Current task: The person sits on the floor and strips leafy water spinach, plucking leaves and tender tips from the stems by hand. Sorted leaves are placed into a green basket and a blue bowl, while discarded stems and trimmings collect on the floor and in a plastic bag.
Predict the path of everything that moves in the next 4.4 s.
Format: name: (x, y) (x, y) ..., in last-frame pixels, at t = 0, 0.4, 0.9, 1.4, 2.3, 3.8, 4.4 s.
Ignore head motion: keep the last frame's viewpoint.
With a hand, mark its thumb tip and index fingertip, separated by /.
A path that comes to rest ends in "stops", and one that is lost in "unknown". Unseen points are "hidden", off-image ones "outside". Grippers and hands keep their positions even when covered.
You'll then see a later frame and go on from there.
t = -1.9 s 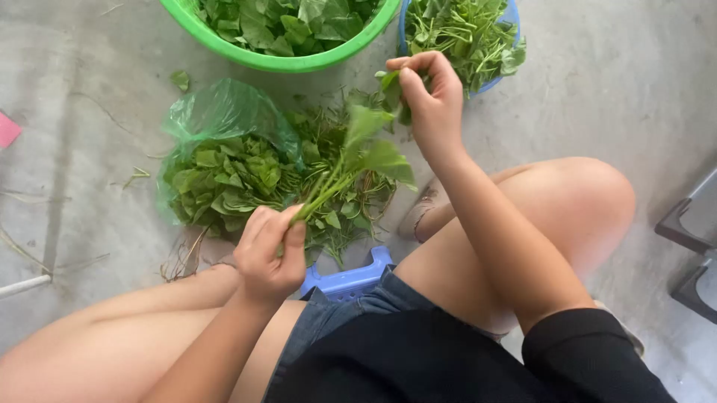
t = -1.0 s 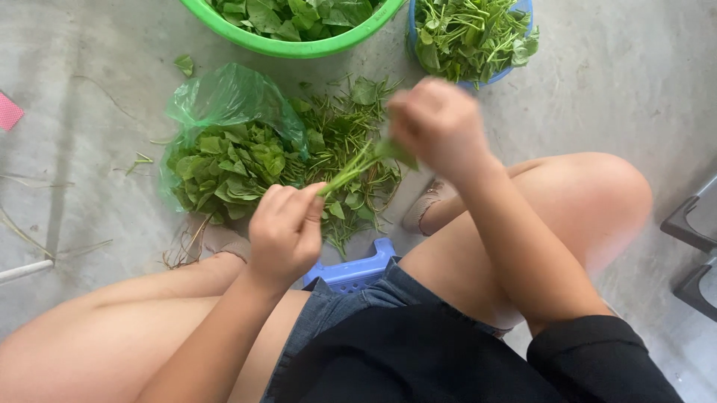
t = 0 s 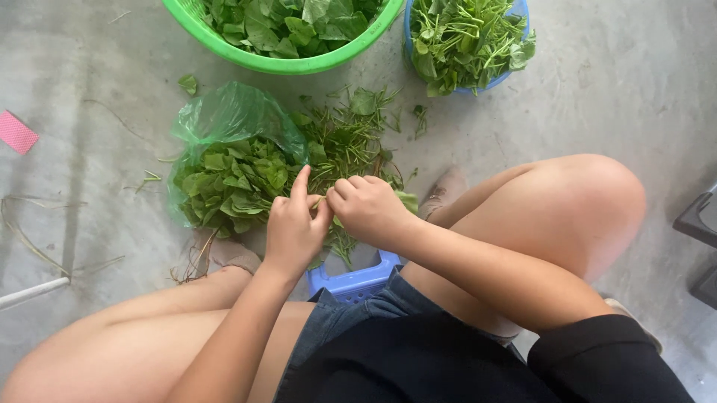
leafy water spinach sprig: hidden hidden hidden hidden hidden (301, 200) (284, 209)
left hand: (318, 200)/(302, 166) (258, 165)/(256, 151) (265, 168)/(266, 153) (345, 221)/(344, 186) (239, 152)/(234, 149) (288, 191)/(284, 185) (273, 185)/(279, 178)
right hand: (338, 209)/(336, 201) (385, 120)/(388, 119) outside unknown

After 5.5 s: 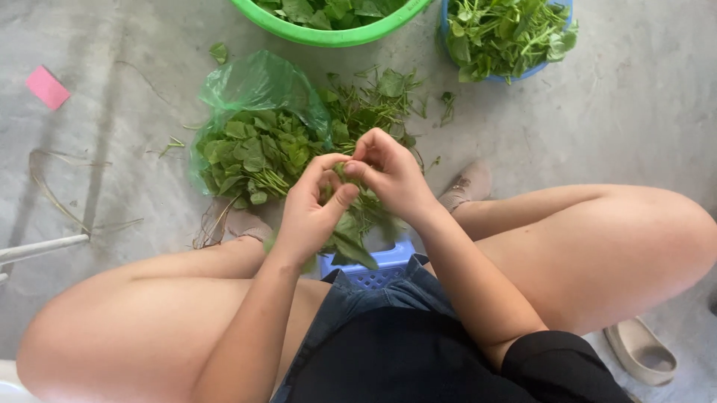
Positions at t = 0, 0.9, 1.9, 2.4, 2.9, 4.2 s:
leafy water spinach sprig: (342, 201) (322, 169) (288, 172) (299, 197) (288, 176) (346, 174)
left hand: (353, 183)/(348, 165) (318, 166)/(313, 162) (259, 170)/(254, 165) (343, 211)/(341, 210) (259, 188)/(249, 184) (317, 170)/(316, 161)
right hand: (347, 168)/(356, 163) (365, 154)/(359, 152) (341, 172)/(339, 165) (359, 155)/(359, 152) (428, 127)/(423, 126) (380, 179)/(386, 170)

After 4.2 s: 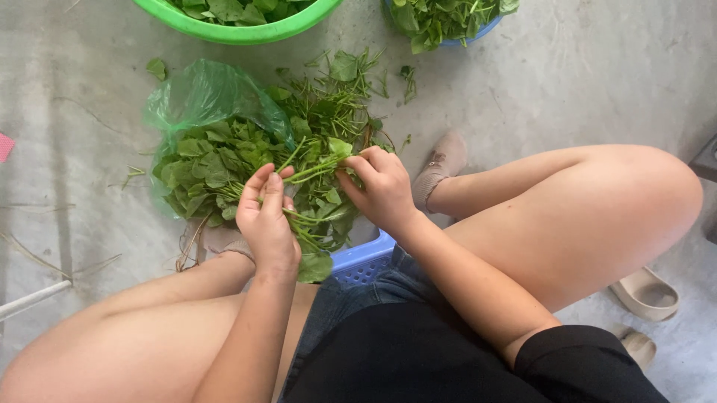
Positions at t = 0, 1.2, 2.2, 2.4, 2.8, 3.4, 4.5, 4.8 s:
leafy water spinach sprig: (305, 176) (293, 180) (315, 180) (258, 166) hidden hidden hidden hidden
leafy water spinach sprig: hidden hidden hidden hidden hidden hidden (261, 159) (244, 153)
left hand: (274, 176)/(273, 167) (257, 184)/(260, 169) (305, 184)/(301, 187) (243, 164)/(247, 165) (310, 194)/(307, 186) (313, 185)/(306, 188) (279, 181)/(281, 158) (270, 198)/(273, 186)
right hand: (341, 174)/(345, 164) (379, 137)/(377, 135) (321, 194)/(328, 186) (341, 176)/(344, 170) outside outside (325, 173)/(322, 166) (400, 96)/(395, 98)

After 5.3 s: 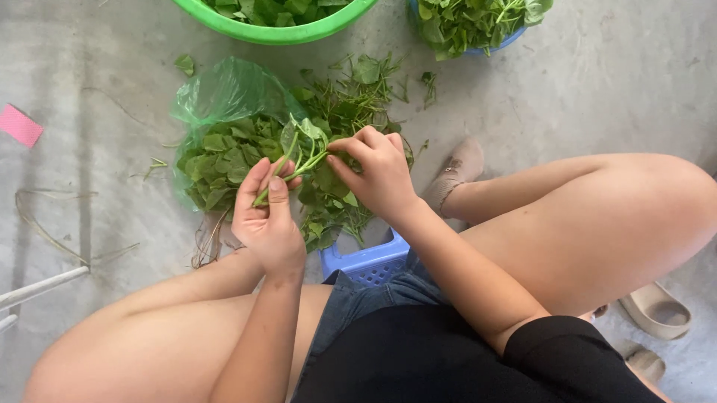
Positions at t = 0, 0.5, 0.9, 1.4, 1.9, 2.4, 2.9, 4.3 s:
leafy water spinach sprig: (298, 159) (300, 148) (305, 151) (306, 160) (326, 187) (334, 163) (293, 160) (305, 158)
left hand: (275, 180)/(267, 161) (313, 196)/(307, 185) (319, 210)/(321, 210) (314, 216)/(321, 219) (367, 246)/(373, 236) (367, 233)/(371, 225) (250, 187)/(249, 172) (277, 200)/(271, 188)
right hand: (332, 161)/(333, 148) (332, 154)/(328, 154) (344, 149)/(342, 153) (389, 115)/(389, 103) (377, 177)/(357, 173) (375, 139)/(377, 132) (420, 116)/(417, 107) (327, 201)/(325, 192)

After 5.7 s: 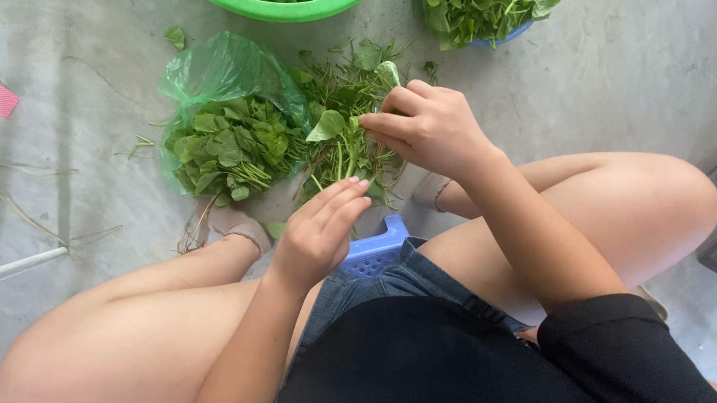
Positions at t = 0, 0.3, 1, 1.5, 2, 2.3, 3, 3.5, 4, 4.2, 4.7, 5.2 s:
leafy water spinach sprig: (344, 151) (346, 144) (270, 140) (295, 138) (313, 170) (406, 102) hidden hidden hidden hidden hidden hidden
left hand: (341, 212)/(362, 198) (344, 189)/(349, 178) (230, 158)/(233, 133) (274, 160)/(276, 137) (293, 168)/(292, 182) (274, 153)/(274, 141) (358, 156)/(352, 143) (331, 184)/(327, 174) (325, 200)/(322, 189) (332, 202)/(329, 190) (329, 193)/(322, 187) (330, 191)/(324, 182)

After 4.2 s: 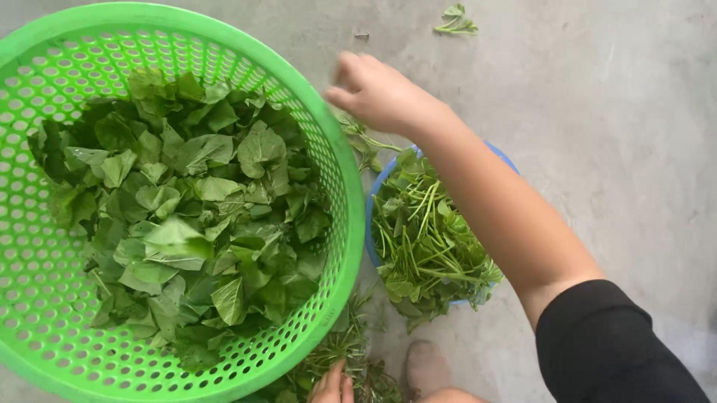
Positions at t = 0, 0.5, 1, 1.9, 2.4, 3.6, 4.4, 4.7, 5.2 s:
small water spinach tip: (455, 21) (455, 21) (397, 10) hidden hidden hidden hidden hidden hidden
leafy water spinach sprig: hidden hidden hidden hidden (176, 370) outside outside outside outside
left hand: (347, 379)/(339, 356) (342, 373)/(331, 354) (342, 372)/(332, 351) outside/(320, 396) (201, 364)/(171, 389) outside outside outside outside
right hand: (331, 119)/(340, 98) (350, 144)/(331, 131) (428, 50)/(424, 25) (477, 155)/(476, 105) outside outside outside outside outside

